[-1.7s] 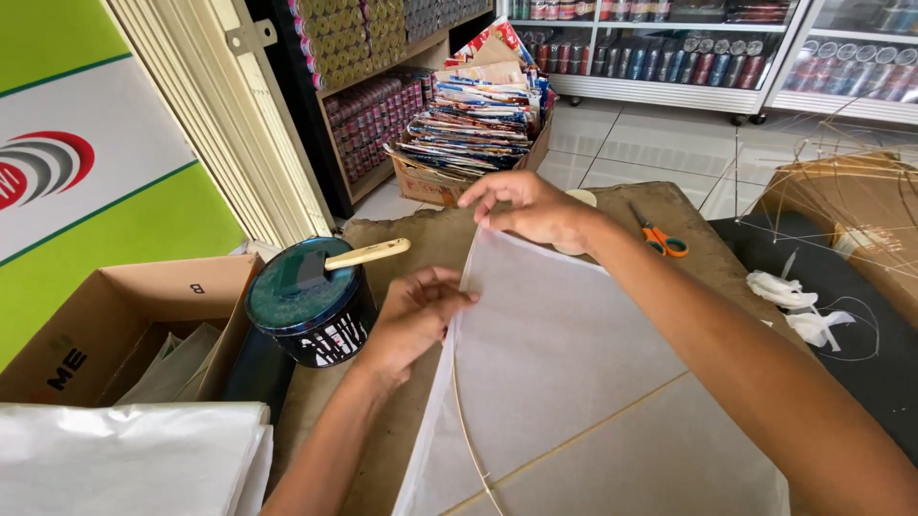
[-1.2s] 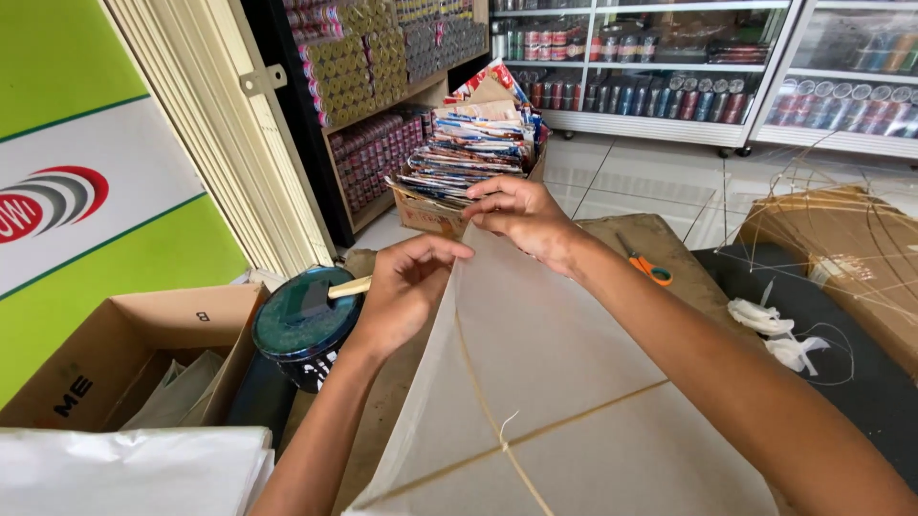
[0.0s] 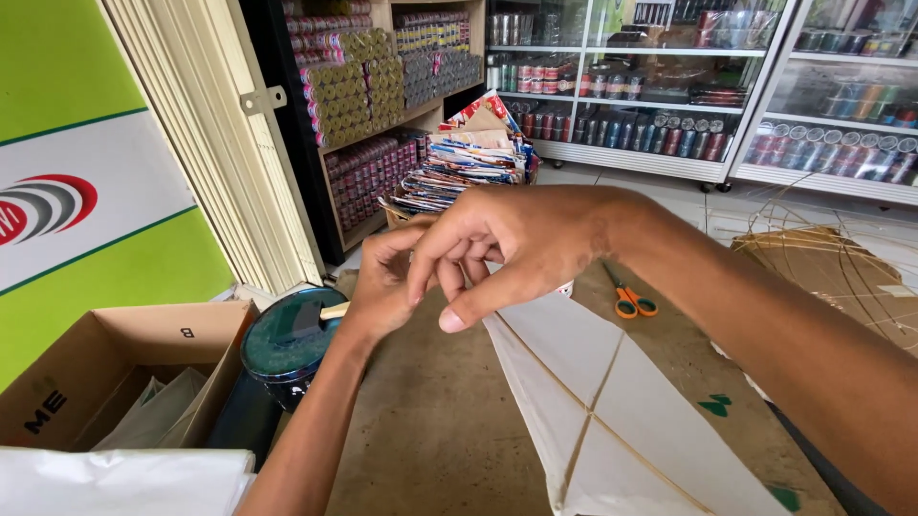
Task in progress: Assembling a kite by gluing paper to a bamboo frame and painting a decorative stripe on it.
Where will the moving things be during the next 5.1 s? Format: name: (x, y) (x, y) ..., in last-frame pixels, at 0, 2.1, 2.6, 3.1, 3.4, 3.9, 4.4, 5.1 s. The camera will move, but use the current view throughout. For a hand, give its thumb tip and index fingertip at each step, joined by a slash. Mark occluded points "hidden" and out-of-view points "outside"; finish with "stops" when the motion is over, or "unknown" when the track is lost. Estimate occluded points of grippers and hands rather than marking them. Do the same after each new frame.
white paper kite with bamboo frame: (610, 416) (556, 287) (528, 318) (526, 323) (531, 370) (511, 412) (516, 425) (554, 444)
left hand: (461, 264)/(464, 250) (446, 164)/(444, 186) (394, 213)/(405, 217) (412, 195)/(415, 214) (470, 200)/(465, 207) (440, 280)/(437, 267) (445, 305)/(439, 294) (462, 327)/(472, 307)
right hand: (444, 328)/(414, 315) (514, 119)/(459, 90) (503, 134)/(494, 60) (510, 124)/(507, 67) (489, 170)/(483, 113) (533, 287)/(511, 234) (530, 303)/(511, 259) (519, 324)/(496, 282)

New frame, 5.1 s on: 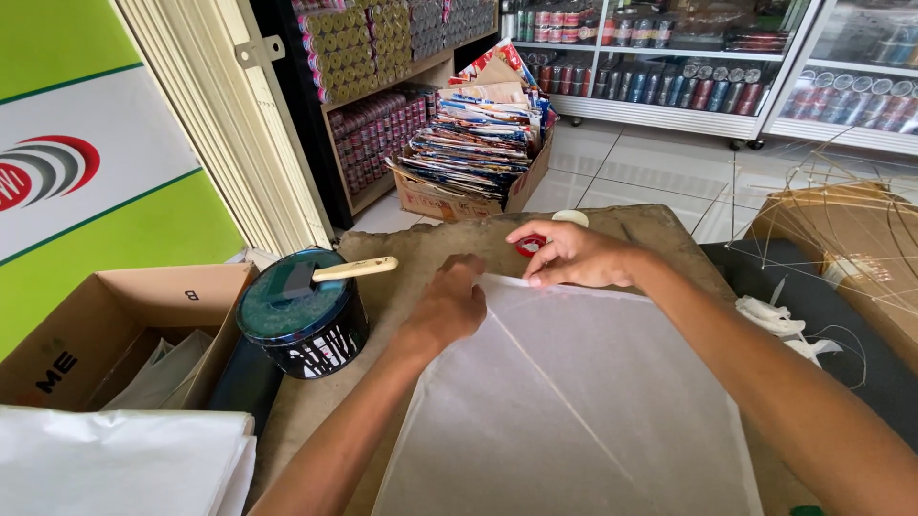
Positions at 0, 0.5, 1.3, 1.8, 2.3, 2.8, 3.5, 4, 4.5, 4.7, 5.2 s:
white paper kite with bamboo frame: (567, 409) (583, 418) (582, 423) (571, 427) (559, 434) (559, 422) (547, 408) (545, 409) (533, 410) (538, 407) (523, 403)
left hand: (472, 289)/(482, 268) (452, 302)/(461, 296) (413, 340)/(431, 336) (404, 345)/(423, 338) (398, 351)/(416, 339) (395, 361)/(402, 360) (409, 367)/(403, 356) (435, 379)/(434, 347) (430, 379)/(428, 349) (427, 381)/(420, 369) (429, 393)/(415, 384)
right hand: (533, 285)/(508, 242) (506, 301)/(481, 262) (530, 305)/(507, 280) (545, 304)/(521, 288) (542, 312)/(515, 291) (523, 299)/(498, 283) (509, 290)/(494, 266) (509, 306)/(497, 282) (477, 306)/(472, 273) (404, 277)/(421, 259) (348, 257)/(358, 256)

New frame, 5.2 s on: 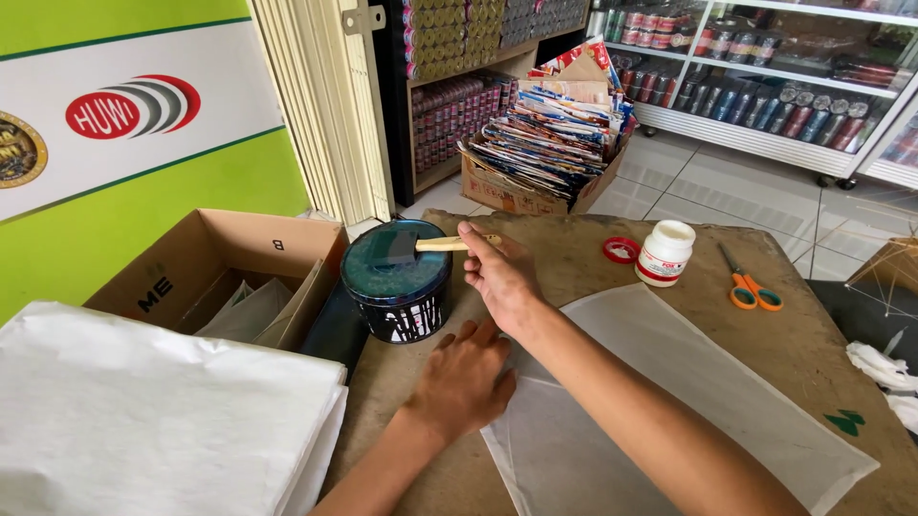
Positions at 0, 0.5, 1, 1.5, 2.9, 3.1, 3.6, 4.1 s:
foam brush with wooden handle: (442, 244) (444, 245) (441, 246) (441, 245) (561, 344) (569, 346) (531, 349) (518, 352)
left hand: (512, 377)/(496, 366) (428, 316)/(411, 314) (400, 347)/(404, 299) (375, 317)/(402, 297) (434, 366)/(454, 355) (436, 370)/(454, 362) (433, 368)/(439, 368) (419, 363)/(436, 370)
right hand: (456, 230)/(462, 231) (450, 234)/(464, 237) (455, 230)/(459, 240) (449, 234)/(454, 244) (589, 334)/(564, 329) (599, 337)/(574, 329) (554, 340)/(533, 339) (541, 345)/(519, 341)

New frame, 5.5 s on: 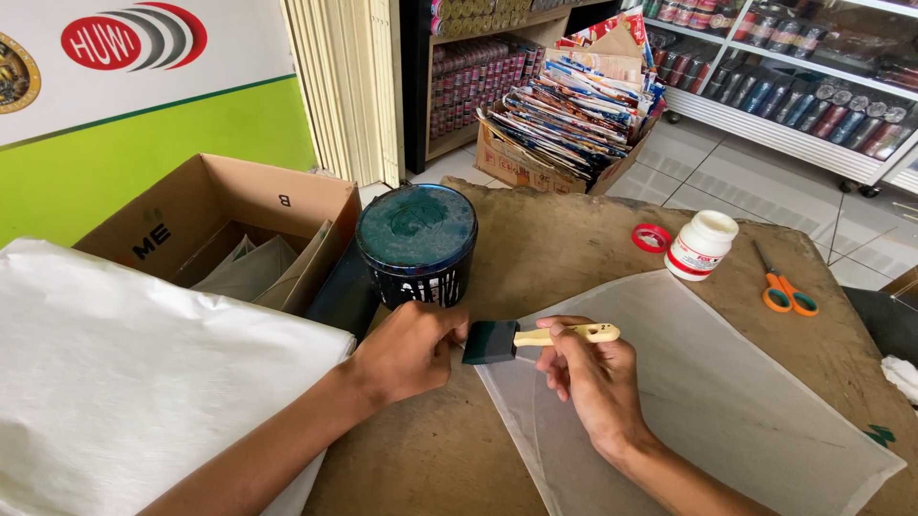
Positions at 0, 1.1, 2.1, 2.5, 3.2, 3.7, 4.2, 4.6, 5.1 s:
foam brush with wooden handle: (538, 338) (545, 340) (563, 349) (573, 349) (576, 349) (575, 349) (579, 350) (603, 357) (651, 371)
left hand: (429, 343)/(454, 349) (431, 343)/(454, 349) (443, 357)/(459, 351) (450, 362)/(472, 349) (534, 431)/(534, 283) (547, 434)/(551, 279) (547, 430)/(548, 279) (545, 432)/(549, 286) (547, 434)/(554, 290)
right hand: (557, 329)/(538, 329) (562, 329)/(544, 332) (584, 338)/(565, 340) (592, 339)/(573, 343) (596, 341)/(575, 344) (593, 341)/(572, 342) (597, 342)/(578, 345) (622, 348)/(602, 352) (679, 369)/(650, 366)

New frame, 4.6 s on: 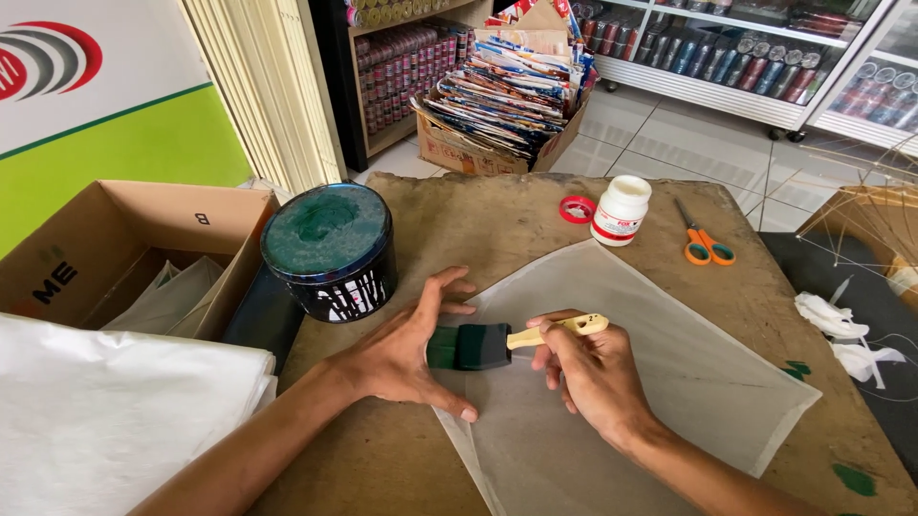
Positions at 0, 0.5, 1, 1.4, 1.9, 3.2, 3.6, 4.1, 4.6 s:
foam brush with wooden handle: (528, 337) (577, 344) (640, 354) (708, 363) (785, 372) (805, 377) (830, 380) (850, 379) (878, 380)
left hand: (471, 422)/(467, 274) (475, 423)/(473, 278) (477, 424)/(475, 277) (477, 422)/(476, 278) (468, 419)/(490, 280) (676, 451)/(677, 322) (672, 451)/(675, 321) (732, 459)/(739, 325) (726, 459)/(732, 323)
right hand: (543, 325)/(527, 332) (599, 337)/(574, 339) (666, 350)/(634, 348) (736, 356)/(699, 357) (810, 358)/(772, 364) (821, 364)/(784, 368) (855, 368)/(813, 369) (871, 363)/(829, 371) (899, 360)/(859, 372)

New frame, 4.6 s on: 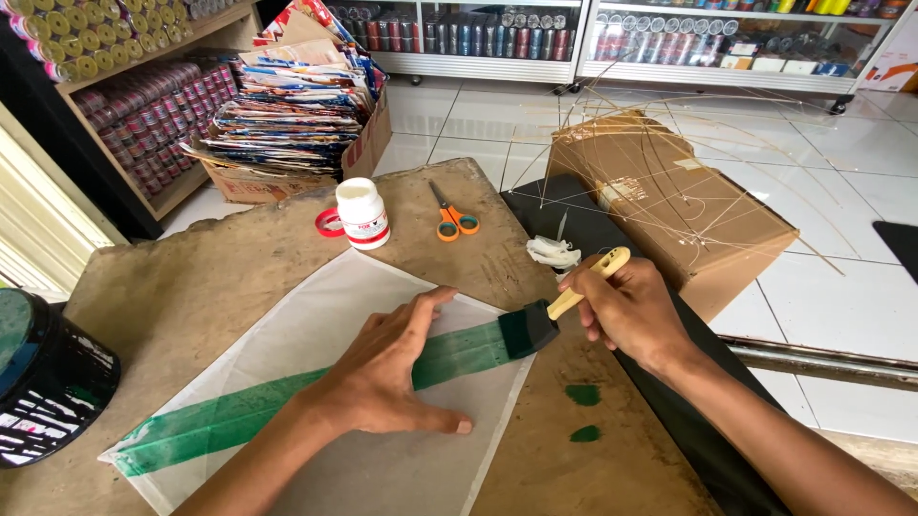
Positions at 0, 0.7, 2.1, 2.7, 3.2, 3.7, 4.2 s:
foam brush with wooden handle: (562, 305) (586, 292) (314, 314) (67, 286) (19, 320) stops
left hand: (465, 431)/(456, 295) (463, 434)/(454, 294) (156, 435)/(145, 379) outside outside (25, 436)/(25, 436) (92, 472)/(117, 440)
right hand: (582, 279)/(562, 300) (603, 264)/(585, 281) (342, 298)/(326, 271) (106, 271)/(126, 260) (34, 300)/(70, 279) (168, 368)/(152, 341) (196, 375)/(185, 378)

